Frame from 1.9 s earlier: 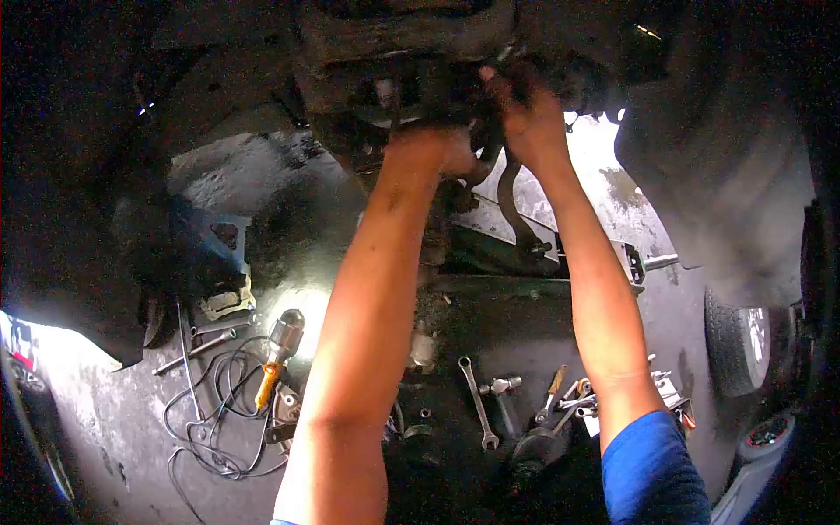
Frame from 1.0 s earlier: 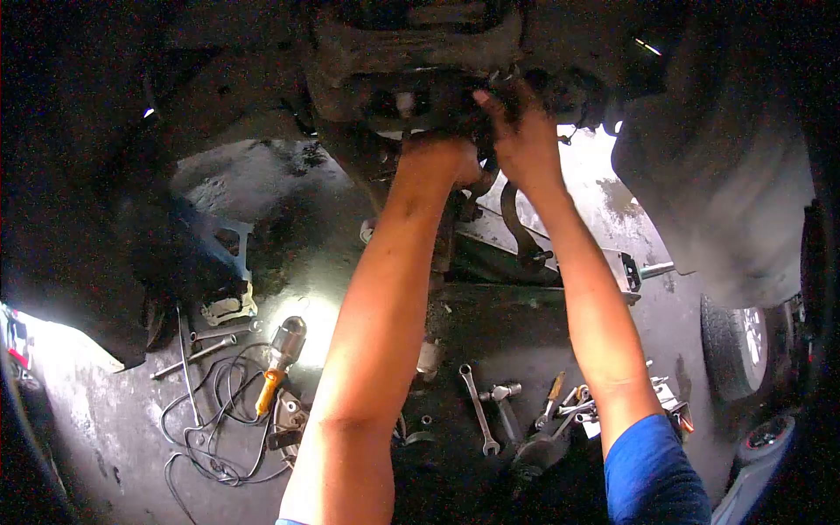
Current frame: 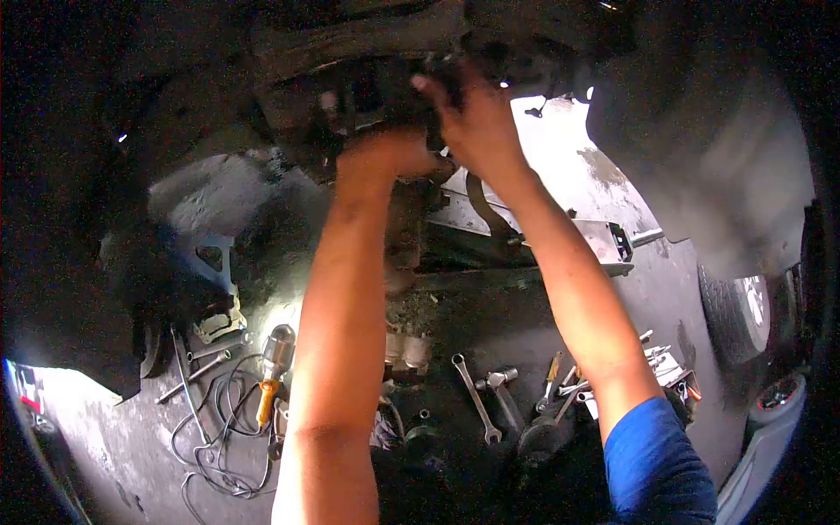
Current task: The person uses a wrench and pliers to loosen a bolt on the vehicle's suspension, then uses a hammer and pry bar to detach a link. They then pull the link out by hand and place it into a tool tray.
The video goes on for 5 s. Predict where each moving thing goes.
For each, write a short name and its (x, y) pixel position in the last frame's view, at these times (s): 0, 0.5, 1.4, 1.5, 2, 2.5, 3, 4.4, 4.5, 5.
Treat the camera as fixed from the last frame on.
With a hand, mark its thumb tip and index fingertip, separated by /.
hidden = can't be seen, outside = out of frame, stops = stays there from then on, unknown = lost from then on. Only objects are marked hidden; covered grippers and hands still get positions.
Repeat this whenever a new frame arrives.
silver combination wrench: (440, 105) (477, 112) (452, 105) (440, 96) (468, 105) (491, 99) (499, 111) (474, 118) (485, 103) (481, 113)
left hand: (447, 163)/(431, 97) (449, 171)/(418, 139) (454, 161)/(431, 117) (459, 162)/(433, 109) (451, 163)/(430, 102) (457, 163)/(426, 109) (448, 165)/(423, 111) (452, 174)/(419, 114) (456, 173)/(421, 111) (450, 176)/(410, 122)
right hand: (423, 79)/(442, 68) (508, 94)/(501, 92) (439, 77)/(454, 67) (428, 79)/(448, 68) (456, 73)/(460, 62) (503, 81)/(499, 82) (516, 96)/(507, 96) (510, 90)/(489, 95) (503, 81)/(496, 83) (512, 90)/(505, 91)

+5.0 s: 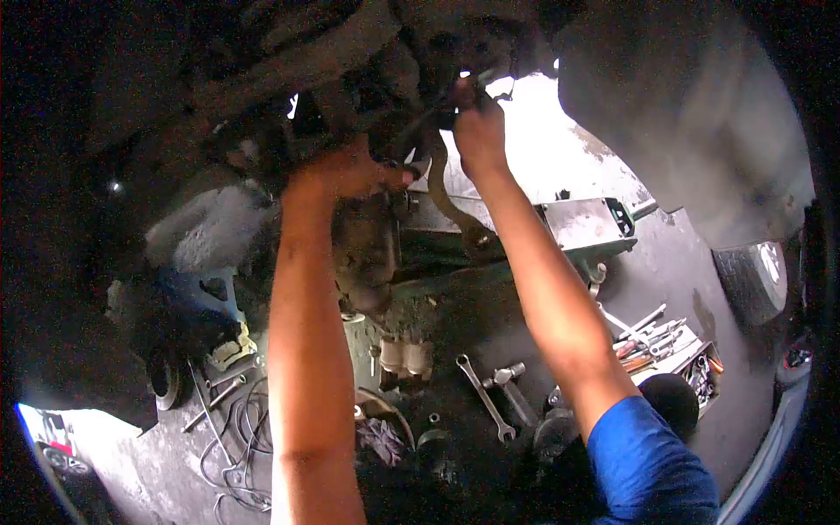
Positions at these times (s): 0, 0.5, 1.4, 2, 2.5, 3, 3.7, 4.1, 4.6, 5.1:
silver combination wrench: (430, 112) (415, 100) (368, 110) (419, 117) (381, 104) (367, 120) (415, 122) (411, 109) (392, 108) (371, 106)
left hand: (405, 184)/(363, 135) (409, 185)/(371, 138) (358, 201)/(353, 194) (372, 188)/(363, 179) (373, 190)/(359, 170) (372, 194)/(371, 176) (375, 189)/(368, 175) (382, 192)/(378, 180) (376, 197)/(372, 184) (386, 196)/(377, 182)
right hand: (456, 80)/(453, 83) (422, 79)/(430, 84) (356, 100)/(365, 77) (442, 78)/(439, 78) (379, 84)/(388, 82) (356, 104)/(376, 93) (429, 101)/(433, 76) (412, 72)/(425, 62) (389, 78)/(396, 72) (367, 84)/(387, 70)

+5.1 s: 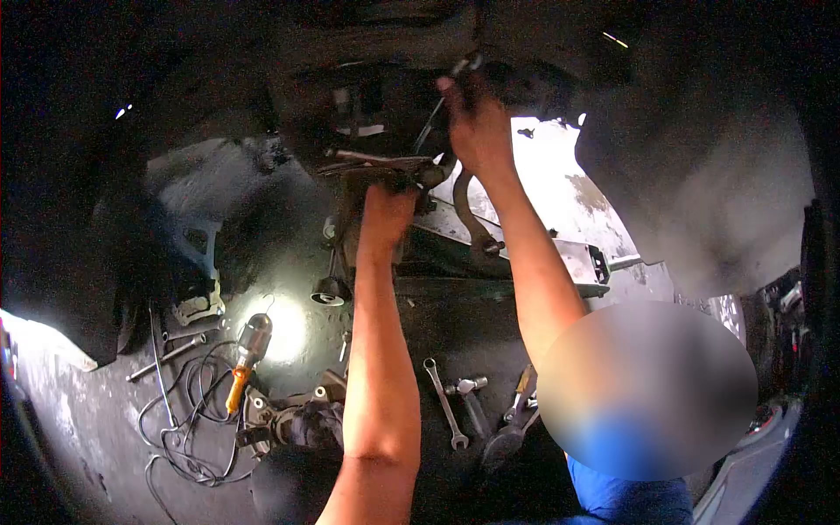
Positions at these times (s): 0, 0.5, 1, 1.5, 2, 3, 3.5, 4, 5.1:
silver combination wrench: (440, 105) (427, 108) (462, 135) (555, 140) (512, 359) (510, 387) stops
left hand: (420, 188)/(410, 174) (413, 185)/(410, 169) (394, 189)/(392, 176) (384, 158)/(392, 158) (384, 159)/(387, 161) (380, 167)/(382, 170) (377, 168)/(378, 170) (381, 168)/(382, 171) (380, 159)/(379, 160)
right hand: (447, 85)/(460, 80) (429, 92)/(442, 83) (482, 121)/(484, 113) (588, 101)/(576, 103) (497, 346)/(509, 346) (490, 377)/(494, 373) stops

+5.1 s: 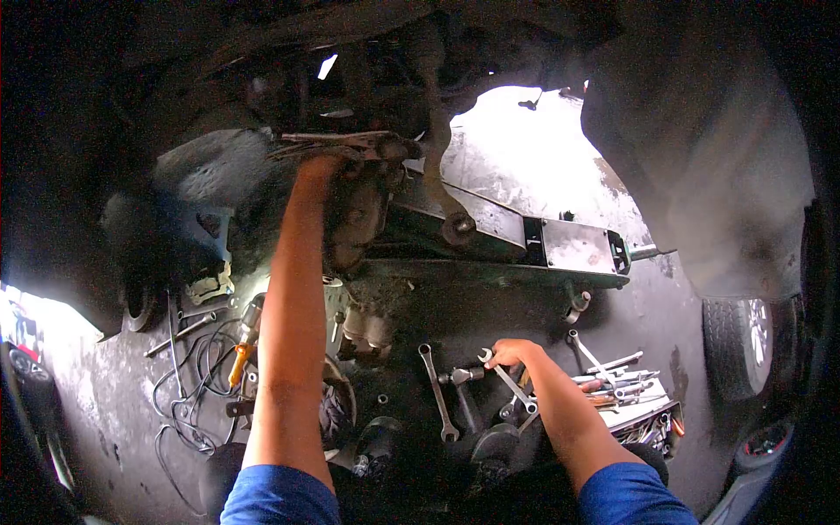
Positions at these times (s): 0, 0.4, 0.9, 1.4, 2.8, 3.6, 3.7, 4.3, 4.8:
left hand: (357, 139)/(360, 140) (356, 140)/(357, 141) (353, 135)/(352, 134) (349, 137)/(348, 136) (342, 147)/(338, 137) (351, 151)/(347, 138) (355, 150)/(352, 136) (354, 159)/(360, 144) (349, 168)/(341, 153)

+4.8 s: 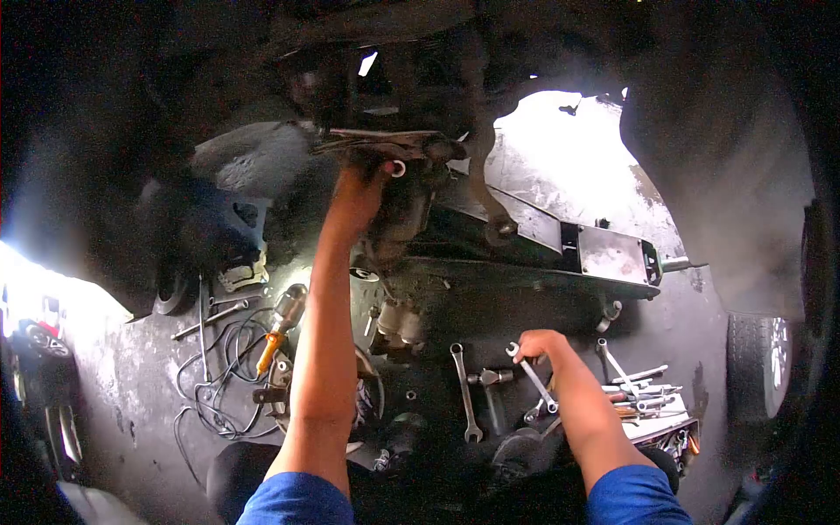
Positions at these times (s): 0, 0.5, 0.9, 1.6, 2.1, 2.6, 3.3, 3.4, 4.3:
silver combination wrench: (533, 377) (522, 341) (526, 322) (535, 355) (528, 377) (597, 371) (563, 385) stops
small metal washer: (398, 168) (293, 250) (311, 291) (331, 286) hidden hidden hidden hidden hidden
left hand: (395, 165)/(386, 150) (295, 265)/(290, 256) (315, 301)/(311, 293) (335, 295)/(330, 290) (323, 282)/(316, 276) (330, 270)/(323, 266) (333, 267)/(324, 266) (338, 263)/(329, 262) (321, 290)/(312, 287)
right hand: (514, 362)/(523, 359) (508, 320)/(513, 318) (526, 301)/(535, 293) (546, 380)/(554, 375) (536, 404)/(541, 402) (584, 390)/(595, 394) (657, 388)/(663, 391) (638, 413)/(644, 417) (462, 396)/(461, 363)

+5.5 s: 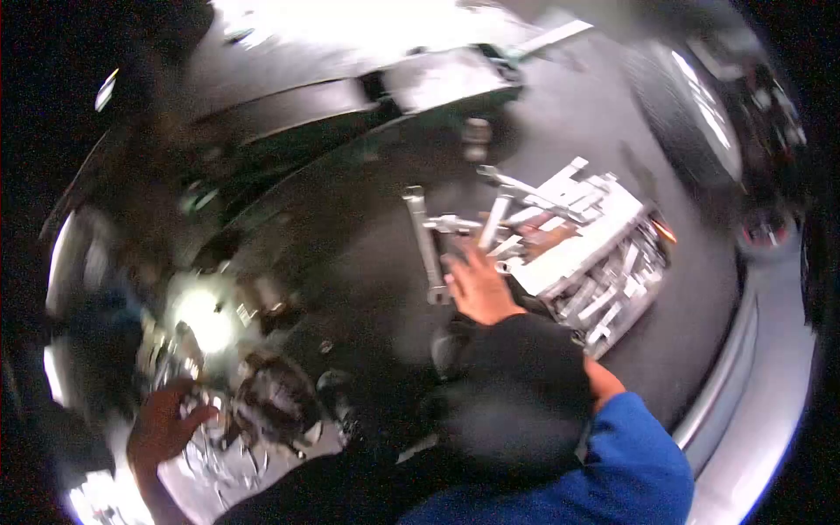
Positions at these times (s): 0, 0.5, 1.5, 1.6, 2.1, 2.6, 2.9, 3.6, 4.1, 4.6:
slim silver wrench: hidden hidden hidden hidden (536, 212) (313, 273) (181, 215) (150, 214) (194, 184) (244, 201)
left hand: (214, 412)/(199, 389) (298, 398)/(290, 370) (290, 376)/(274, 344) (286, 380)/(271, 345) (117, 269)/(106, 248) (85, 190)/(74, 181) (88, 185)/(81, 182) (87, 181)/(80, 185) (83, 187)/(82, 184) (163, 172)/(165, 179)
right hand: (455, 277)/(452, 259) (510, 263)/(519, 250) (552, 255)/(546, 233) (548, 255)/(540, 239) (538, 233)/(529, 226) (334, 291)/(348, 274) (192, 234)/(200, 243) (146, 206)/(148, 208) (207, 208)/(194, 171) (254, 213)/(254, 196)

